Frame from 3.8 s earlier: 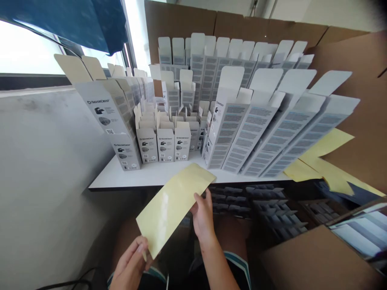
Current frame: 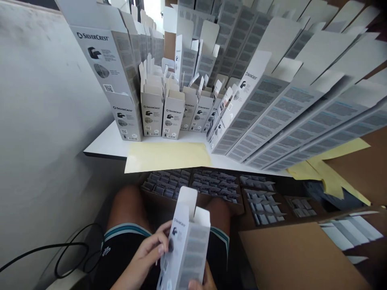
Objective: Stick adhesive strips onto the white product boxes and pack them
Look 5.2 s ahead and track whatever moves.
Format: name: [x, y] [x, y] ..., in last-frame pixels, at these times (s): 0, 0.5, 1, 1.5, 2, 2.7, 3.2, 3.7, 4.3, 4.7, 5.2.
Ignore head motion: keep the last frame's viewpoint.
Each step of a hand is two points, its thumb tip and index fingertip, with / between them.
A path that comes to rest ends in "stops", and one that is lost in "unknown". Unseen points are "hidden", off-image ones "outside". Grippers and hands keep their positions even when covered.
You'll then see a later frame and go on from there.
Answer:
yellow adhesive backing sheet: [168, 156] [168, 156] [168, 156] [168, 156] [168, 156] [168, 156] [168, 156] [168, 156] [159, 165] [161, 182] [162, 206]
white SilverCrest product box: [186, 248] [189, 206] [190, 203] [190, 201] [190, 202] [188, 205] [181, 217] [201, 210] [249, 171] [216, 136] [204, 122]
left hand: [165, 243]/[163, 255] [170, 239]/[175, 241] [176, 237]/[180, 236] [174, 245]/[178, 244] [171, 260]/[176, 251] [175, 244]/[176, 240] [174, 252]/[167, 206] [182, 224]/[178, 198] [148, 174]/[157, 172] unknown
right hand: [192, 289]/[184, 249] [186, 219]/[193, 197] [185, 217]/[192, 196] [186, 215]/[192, 195] [185, 216]/[191, 196] [184, 219]/[190, 196] [181, 243]/[191, 200] [187, 223]/[216, 199] [232, 177]/[259, 167] [201, 147]/[224, 139] [193, 137]/[214, 130]

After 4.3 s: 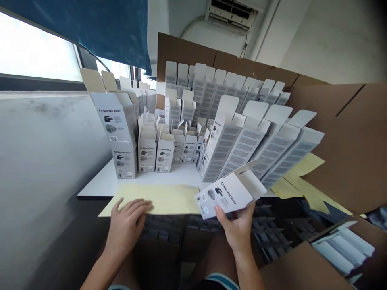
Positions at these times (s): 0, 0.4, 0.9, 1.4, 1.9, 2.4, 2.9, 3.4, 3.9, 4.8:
yellow adhesive backing sheet: [154, 200] [155, 218] [157, 248] [160, 284] [177, 244] [174, 258] [168, 275] [162, 277] [167, 286] [180, 281]
white SilverCrest product box: [229, 196] [201, 168] [192, 156] stops
right hand: [219, 204]/[238, 191] [190, 178]/[209, 169] [184, 169]/[201, 161] [181, 215]/[191, 195] [194, 264]/[189, 261] [190, 268]/[186, 277] outside outside [179, 289]/outside outside

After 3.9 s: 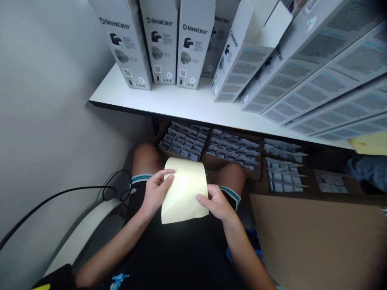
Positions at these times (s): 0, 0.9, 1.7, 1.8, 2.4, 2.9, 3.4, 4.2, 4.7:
yellow adhesive backing sheet: [184, 190] [196, 191] [194, 194] [194, 194] [194, 192] [192, 192] [181, 188] [200, 140] [187, 128]
left hand: [174, 176]/[174, 173] [189, 197]/[192, 196] [186, 190]/[189, 193] [187, 191]/[189, 194] [191, 201]/[190, 194] [182, 187]/[183, 190] [176, 213]/[179, 213] [123, 158]/[131, 167] [145, 144]/[149, 151]
right hand: [195, 195]/[191, 196] [193, 197]/[204, 209] [198, 198]/[207, 208] [197, 199]/[207, 208] [195, 200]/[209, 207] [197, 198]/[210, 206] [195, 213]/[197, 217] [231, 133]/[219, 121] [235, 120]/[216, 116]

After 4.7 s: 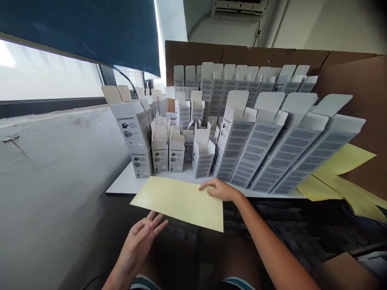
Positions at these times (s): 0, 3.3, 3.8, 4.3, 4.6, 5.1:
yellow adhesive backing sheet: [180, 202] [179, 188] stops
white SilverCrest product box: [177, 154] hidden hidden [182, 268] [178, 268] [188, 269]

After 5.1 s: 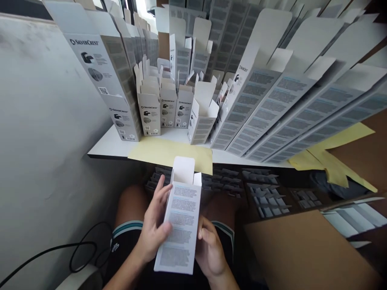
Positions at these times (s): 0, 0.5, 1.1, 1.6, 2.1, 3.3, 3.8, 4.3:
white SilverCrest product box: [180, 223] [179, 204] [177, 190] [176, 186] [173, 184] [183, 199] [187, 205] [217, 190]
left hand: [170, 222]/[171, 189] [177, 220]/[178, 198] [185, 229]/[179, 205] [186, 223]/[180, 197] [185, 219]/[178, 194] [187, 241]/[181, 209] [183, 238]/[180, 208] unknown
right hand: [203, 232]/[202, 242] [200, 230]/[200, 240] [213, 212]/[207, 212] [197, 212]/[194, 211] [194, 216]/[191, 214] [189, 241]/[183, 233] [191, 265]/[192, 214] [222, 221]/[212, 189]

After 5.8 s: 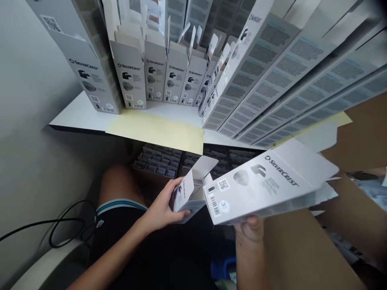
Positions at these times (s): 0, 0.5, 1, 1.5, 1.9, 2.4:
white SilverCrest product box: [192, 193] [192, 204] [189, 206] [200, 202] [221, 203] [273, 210]
white SilverCrest product box: [266, 185] [256, 182] [239, 188] [244, 184] [273, 209] outside
left hand: [189, 212]/[186, 178] [191, 226]/[192, 187] [190, 225]/[192, 190] [195, 210]/[197, 187] [220, 209]/[220, 189] [259, 219]/[273, 197]
right hand: [254, 216]/[257, 180] [233, 207]/[244, 180] [223, 211]/[231, 190] [225, 208]/[239, 186] [245, 217]/[253, 197] [306, 235]/[315, 223]

